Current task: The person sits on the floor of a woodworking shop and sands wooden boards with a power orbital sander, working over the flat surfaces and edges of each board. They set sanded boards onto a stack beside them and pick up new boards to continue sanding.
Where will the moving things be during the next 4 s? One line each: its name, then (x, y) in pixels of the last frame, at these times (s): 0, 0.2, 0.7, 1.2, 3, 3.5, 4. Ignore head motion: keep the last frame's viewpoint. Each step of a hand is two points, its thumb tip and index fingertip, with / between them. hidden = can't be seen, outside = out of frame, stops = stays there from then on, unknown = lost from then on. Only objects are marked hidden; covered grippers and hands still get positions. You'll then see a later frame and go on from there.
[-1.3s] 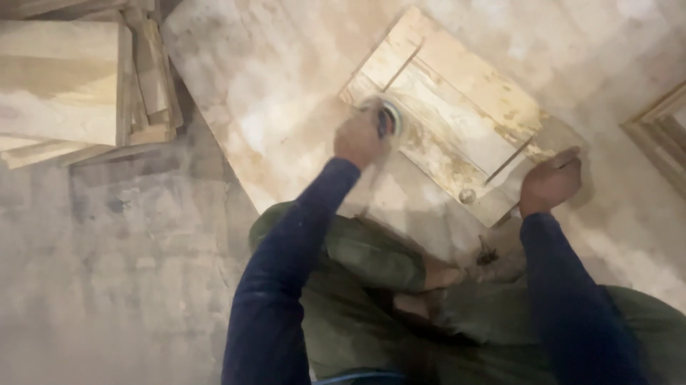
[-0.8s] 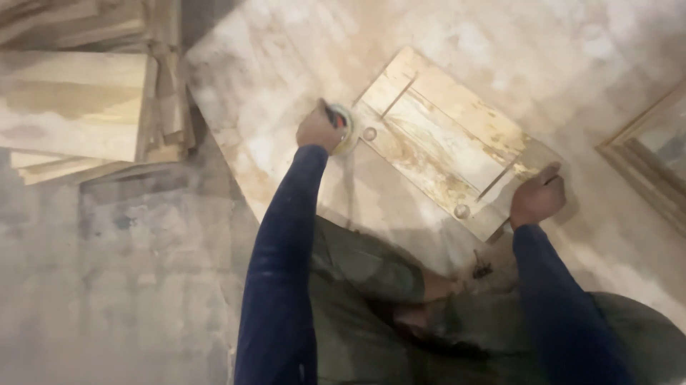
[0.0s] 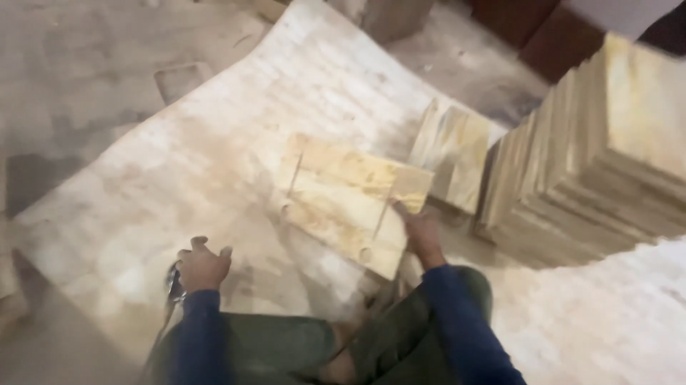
pale wooden door panel with two hinge holes: (352, 203) (415, 141) (451, 154) (457, 160) (446, 196) stops
left hand: (230, 246)/(201, 238) (240, 251)/(217, 244) (245, 267)/(226, 261) (247, 271)/(233, 266) (252, 278)/(240, 275) (255, 282)/(245, 281) (257, 286)/(247, 287)
right hand: (396, 200)/(398, 200) (442, 160)/(456, 151) (440, 183)/(430, 161) (430, 191)/(439, 176) unknown

